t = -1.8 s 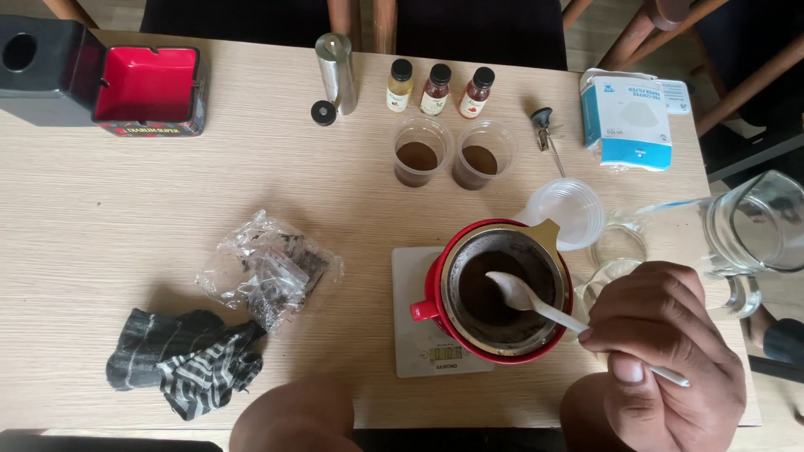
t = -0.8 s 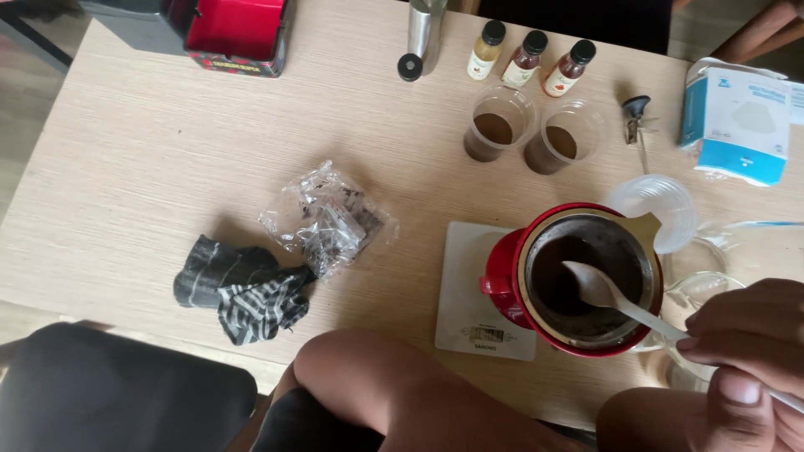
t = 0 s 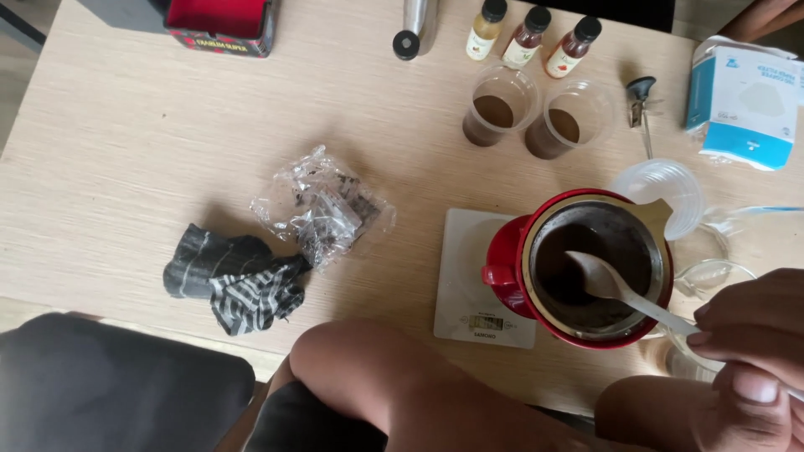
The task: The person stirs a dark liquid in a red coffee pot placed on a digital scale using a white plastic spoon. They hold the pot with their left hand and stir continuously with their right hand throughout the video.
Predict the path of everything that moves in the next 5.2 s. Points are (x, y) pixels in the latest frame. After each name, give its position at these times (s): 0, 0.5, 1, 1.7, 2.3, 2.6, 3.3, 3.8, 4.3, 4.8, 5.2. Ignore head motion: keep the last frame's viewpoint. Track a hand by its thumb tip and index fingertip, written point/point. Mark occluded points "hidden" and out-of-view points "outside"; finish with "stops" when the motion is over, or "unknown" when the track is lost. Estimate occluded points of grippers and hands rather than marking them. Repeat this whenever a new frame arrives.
white plastic spoon: (658, 314) (660, 316) (692, 319) (674, 334) (667, 330) (714, 320) (712, 319) (688, 328) (673, 329) (683, 330) (706, 325)
red coffee dripper pot with metal filter: (593, 267) (593, 267) (593, 267) (593, 277) (593, 278) (595, 278) (596, 278) (598, 279) (599, 280) (608, 283) (608, 283)
right hand: (715, 385)/(681, 346) (768, 367)/(690, 341) (771, 374)/(711, 341) (748, 391)/(680, 361) (740, 378)/(674, 354) (797, 377)/(728, 348) (779, 371)/(718, 344) (785, 404)/(712, 367) (731, 378)/(671, 351) (732, 364)/(672, 347) (787, 396)/(713, 357)

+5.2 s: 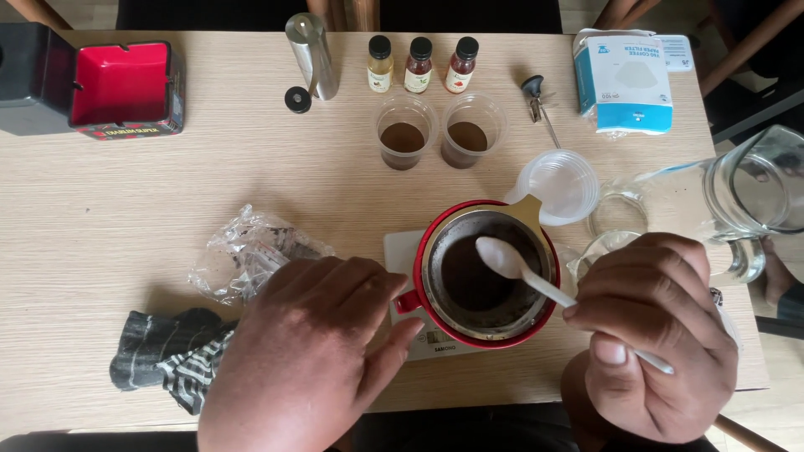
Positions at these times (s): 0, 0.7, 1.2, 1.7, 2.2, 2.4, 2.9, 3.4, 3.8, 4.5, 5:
white plastic spoon: (555, 294) (547, 286) (568, 309) (575, 342) (558, 338) (544, 327) (553, 321) (587, 303) (529, 327) (581, 324) (570, 296)
red coffee dripper pot with metal filter: (486, 274) (473, 264) (496, 262) (497, 267) (484, 270) (483, 271) (508, 269) (489, 273) stops
left hand: (419, 319)/(402, 288) (412, 300)/(392, 297) (427, 283)/(407, 293) (426, 296)/(403, 298) (414, 302)/(392, 297) (418, 297)/(397, 300) (441, 294)/(419, 299) (423, 300)/(402, 307) stops
right hand: (612, 342)/(574, 319) (581, 321)/(555, 301) (617, 355)/(577, 323) (611, 384)/(582, 350) (579, 367)/(557, 339) (580, 387)/(551, 346) (589, 358)/(562, 338) (645, 351)/(612, 325) (565, 364)/(543, 340) (620, 369)/(608, 344) (617, 332)/(596, 307)

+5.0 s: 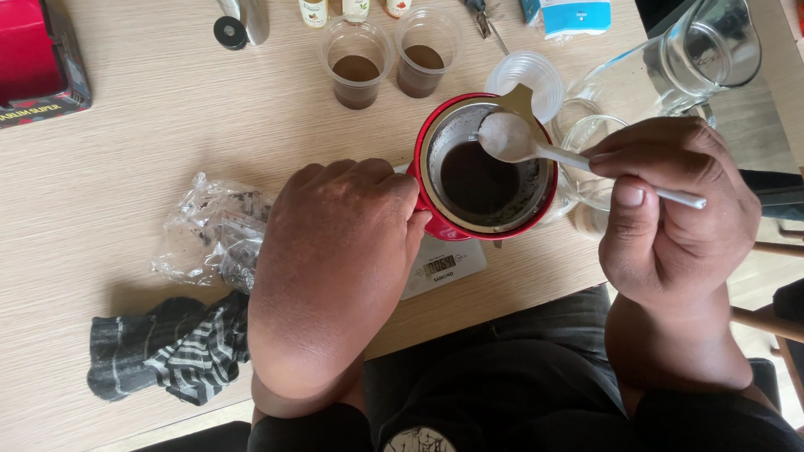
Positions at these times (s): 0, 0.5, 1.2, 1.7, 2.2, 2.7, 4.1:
white plastic spoon: (574, 161) (542, 168) (552, 171) (542, 221) (543, 180) (570, 187) (565, 191)
right hand: (630, 175)/(599, 168) (593, 189)/(567, 175) (612, 203)/(589, 187) (606, 257)/(571, 241) (605, 204)/(573, 194) (638, 210)/(606, 208) (635, 199)/(606, 198)

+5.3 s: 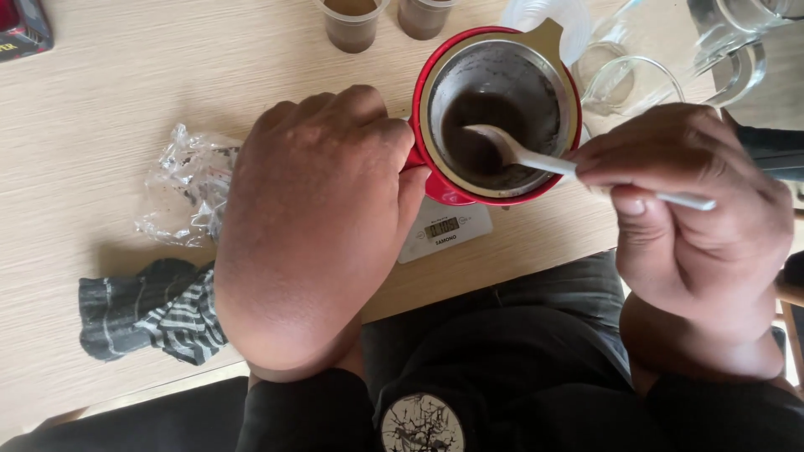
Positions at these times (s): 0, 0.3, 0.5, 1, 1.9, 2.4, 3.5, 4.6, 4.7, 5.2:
white plastic spoon: (565, 167) (601, 120) (577, 149) (600, 128) (567, 144) (560, 131) (574, 109) (601, 130) (626, 104) (589, 128)
red coffee dripper pot with metal filter: (496, 116) (496, 115) (495, 116) (495, 117) (494, 115) (491, 111) (458, 130) (504, 115) stops
left hand: (424, 169)/(388, 172) (426, 170)/(388, 175) (423, 168)/(389, 177) (428, 172)/(390, 177) (429, 169)/(399, 172) (431, 172)/(398, 173) (397, 195)/(362, 200) (435, 177)/(412, 170) (434, 181)/(413, 170) (427, 165)/(398, 175)
right hand: (615, 181)/(588, 173) (682, 145)/(632, 129) (621, 161)/(584, 160) (676, 153)/(624, 140) (629, 141)/(586, 148) (610, 122)/(577, 132) (626, 106)/(574, 102) (671, 141)/(616, 136) (694, 119)/(636, 112) (658, 128)/(605, 130)

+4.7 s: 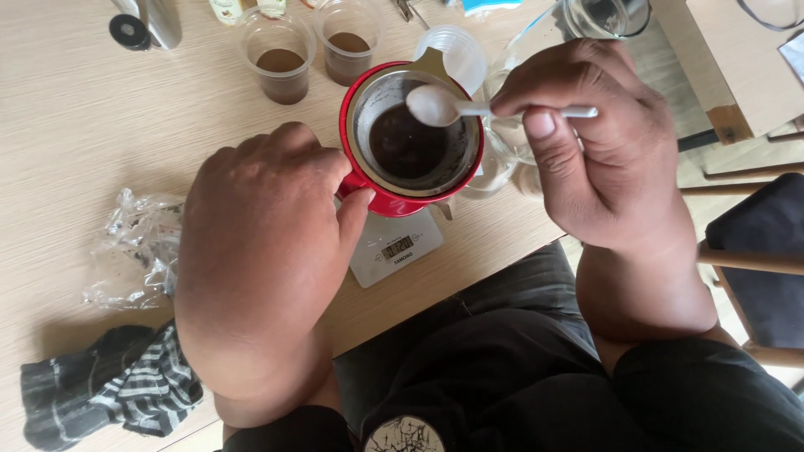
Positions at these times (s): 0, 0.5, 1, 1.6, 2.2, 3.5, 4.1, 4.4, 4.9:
white plastic spoon: (487, 108) (470, 131) (487, 119) (537, 98) (534, 124) (513, 112) (511, 114) (500, 117) (489, 138)
red coffee dripper pot with metal filter: (412, 133) (408, 134) (421, 138) (439, 102) (435, 106) (425, 123) (429, 124) (426, 121) (414, 131)
left hand: (366, 198)/(345, 191) (358, 185)/(333, 198) (360, 169)/(336, 170) (353, 118)/(325, 117) (354, 117)/(328, 97) (364, 133)/(341, 126) (370, 131)/(355, 130) (364, 131)/(351, 125) (343, 151)/(331, 157)
right hand: (532, 111)/(499, 113) (515, 122)/(485, 131) (545, 104)/(509, 110) (624, 96)/(579, 93) (604, 122)/(552, 127) (577, 106)/(539, 104) (572, 109)/(533, 105) (548, 113)/(516, 113) (532, 134)/(506, 132)

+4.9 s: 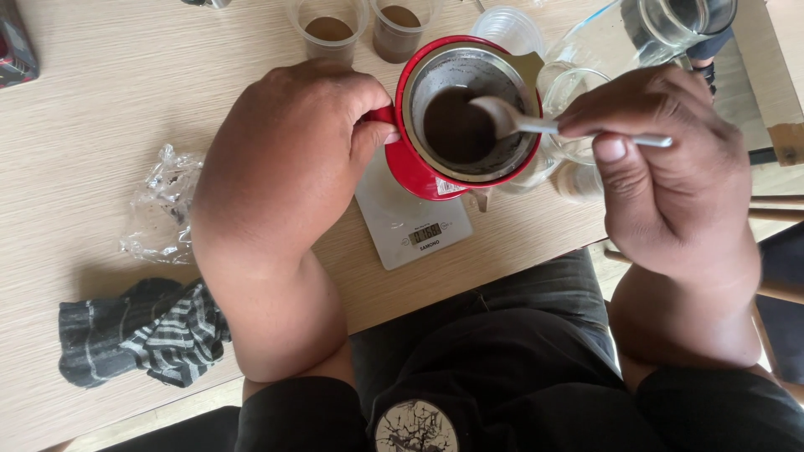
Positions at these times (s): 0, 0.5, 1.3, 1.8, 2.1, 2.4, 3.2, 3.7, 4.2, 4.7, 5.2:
white plastic spoon: (553, 127) (545, 120) (520, 137) (538, 123) (527, 148) (539, 117) (529, 137) (606, 96) (609, 119) (570, 155) (568, 152)
left hand: (392, 127)/(379, 131) (388, 137)/(369, 124) (386, 130)/(380, 134) (387, 131)/(381, 135) (386, 131)/(379, 138) (386, 133)/(378, 141) (387, 135)/(374, 146) (389, 138)/(376, 147) (397, 155)/(381, 149) (443, 190)/(394, 194) (468, 224)/(428, 238)
right hand: (605, 127)/(572, 123) (594, 123)/(566, 121) (560, 139)/(533, 143) (587, 124)/(555, 124) (570, 158)/(538, 157) (594, 133)/(558, 127) (574, 136)/(544, 142) (689, 113)/(631, 105) (671, 143)/(628, 124) (608, 190)/(587, 165) (609, 188)/(594, 165)

